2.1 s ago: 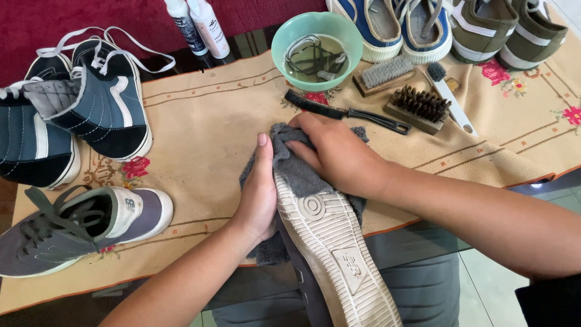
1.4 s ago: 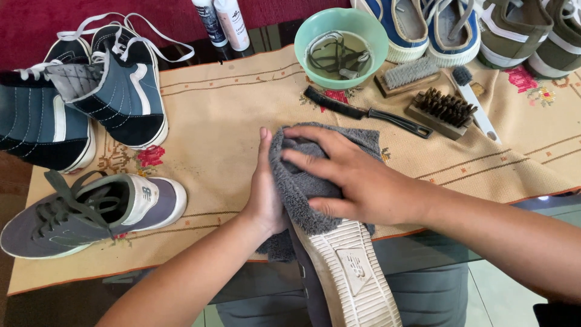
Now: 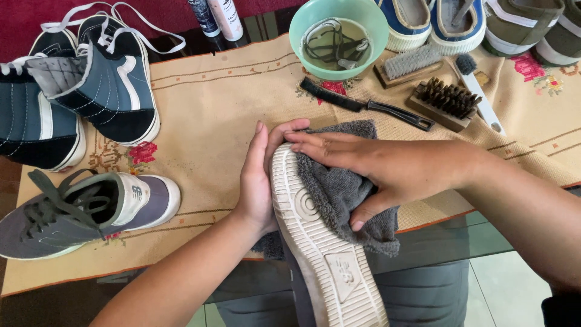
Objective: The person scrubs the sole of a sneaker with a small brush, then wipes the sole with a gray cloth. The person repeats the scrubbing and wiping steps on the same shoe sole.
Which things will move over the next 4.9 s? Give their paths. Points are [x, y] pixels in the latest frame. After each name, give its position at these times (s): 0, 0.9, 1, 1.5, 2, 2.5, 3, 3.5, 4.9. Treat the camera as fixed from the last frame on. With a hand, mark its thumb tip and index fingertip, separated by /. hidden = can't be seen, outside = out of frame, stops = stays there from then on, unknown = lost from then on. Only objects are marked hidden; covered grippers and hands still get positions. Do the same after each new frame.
gray sneaker with white ribbed sole: [327, 245] [328, 247] [327, 247] [332, 270] [329, 258] [333, 253] stops
gray cloth: [350, 186] [354, 163] [354, 141] [313, 199] [309, 182] [315, 176] [317, 171] [318, 167] [347, 153]
left hand: [261, 124]/[309, 122] [278, 124]/[319, 122] [274, 124]/[315, 118] [268, 125]/[309, 124] [255, 126]/[304, 121] [272, 126]/[303, 125] [269, 130]/[309, 129] [277, 129]/[318, 129] [292, 131]/[329, 141]
right hand: [351, 230]/[292, 145] [318, 117]/[317, 123] [353, 71]/[349, 91] [330, 261]/[274, 214] [310, 201]/[280, 176] [313, 173]/[297, 145] [312, 172]/[315, 149] [328, 155]/[341, 156] [337, 104]/[326, 94]

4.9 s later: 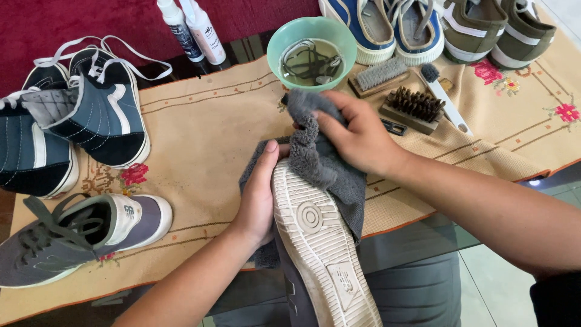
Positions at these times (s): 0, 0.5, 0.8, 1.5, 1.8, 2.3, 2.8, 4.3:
gray sneaker with white ribbed sole: [322, 254] [336, 273] [333, 265] [326, 252] [322, 248] [320, 275] [324, 253] [318, 245]
gray cloth: [327, 159] [293, 200] [295, 187] [291, 185] [306, 175] [303, 193] [319, 179] [366, 176]
left hand: [274, 142]/[309, 149] [270, 144]/[289, 146] [274, 146]/[286, 145] [259, 142]/[290, 151] [278, 148]/[288, 139] [256, 147]/[288, 147] [268, 150]/[305, 146] [278, 150]/[293, 149]
right hand: [314, 115]/[304, 106] [291, 248]/[244, 231] [269, 214]/[238, 198] [280, 184]/[288, 157] [293, 150]/[300, 144] [293, 219]/[288, 205] [302, 147]/[303, 143] [379, 155]/[377, 147]

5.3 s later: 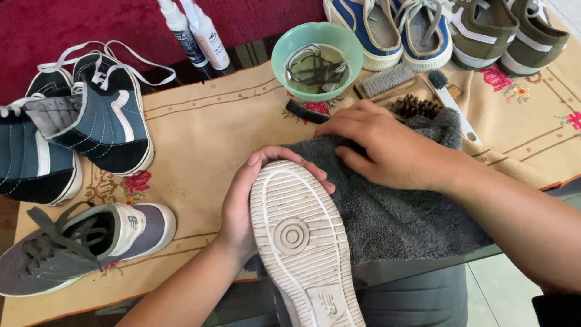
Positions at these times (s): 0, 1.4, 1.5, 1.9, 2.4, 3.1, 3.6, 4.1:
gray sneaker with white ribbed sole: [304, 259] [320, 249] [321, 249] [318, 248] [320, 247] [301, 245] [293, 251] [294, 249]
gray cloth: [395, 204] [381, 209] [374, 205] stops
thin black long-handled brush: [313, 114] [313, 114] [313, 114] [347, 123] [343, 125] [329, 105] stops
left hand: [259, 158]/[296, 165] [275, 163]/[259, 170] [280, 162]/[255, 169] [276, 161]/[283, 144] [291, 168]/[299, 151] [272, 163]/[287, 135] [259, 178]/[290, 142] [260, 172]/[295, 151]
right hand: [337, 150]/[317, 136] [326, 153]/[320, 142] [337, 137]/[330, 131] [363, 126]/[362, 123] [360, 131]/[358, 122] [346, 116]/[337, 93] stops

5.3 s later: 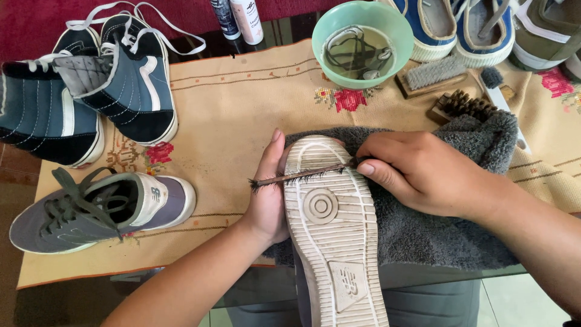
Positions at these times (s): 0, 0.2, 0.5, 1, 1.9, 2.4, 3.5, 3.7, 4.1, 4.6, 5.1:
gray sneaker with white ribbed sole: [333, 238] [333, 238] [332, 236] [332, 237] [338, 241] [338, 243] [341, 245] stops
thin black long-handled brush: [338, 167] [338, 169] [346, 163] [341, 165] [348, 172] [337, 176] [375, 183] [336, 195] [347, 201] [355, 198] [350, 201]
left hand: [281, 132]/[339, 145] [281, 132]/[338, 144] [279, 133]/[336, 146] [277, 132]/[334, 146] [292, 138]/[342, 150] [291, 141]/[341, 150] [296, 147]/[345, 158] stops
right hand: [363, 170]/[362, 166] [362, 171]/[361, 171] [365, 166]/[379, 170] [361, 172]/[386, 176] [367, 179]/[393, 180] [356, 189]/[384, 186] [403, 193]/[426, 189] [359, 211]/[388, 201] [373, 217]/[401, 207] [377, 209]/[406, 202] [368, 214]/[396, 208]

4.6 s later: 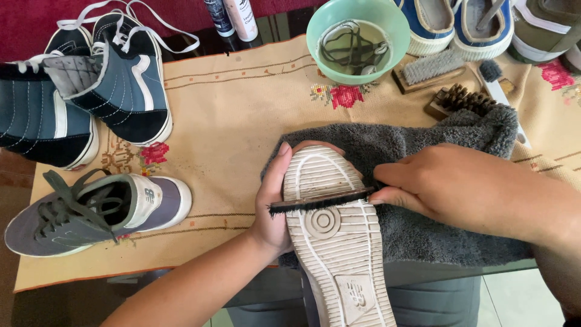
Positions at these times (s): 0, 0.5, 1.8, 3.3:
thin black long-handled brush: [352, 195] [346, 199] [363, 188] [347, 198]
right hand: [374, 206]/[403, 198] [365, 211]/[393, 205] [384, 201]/[411, 191] [363, 211]/[394, 206]

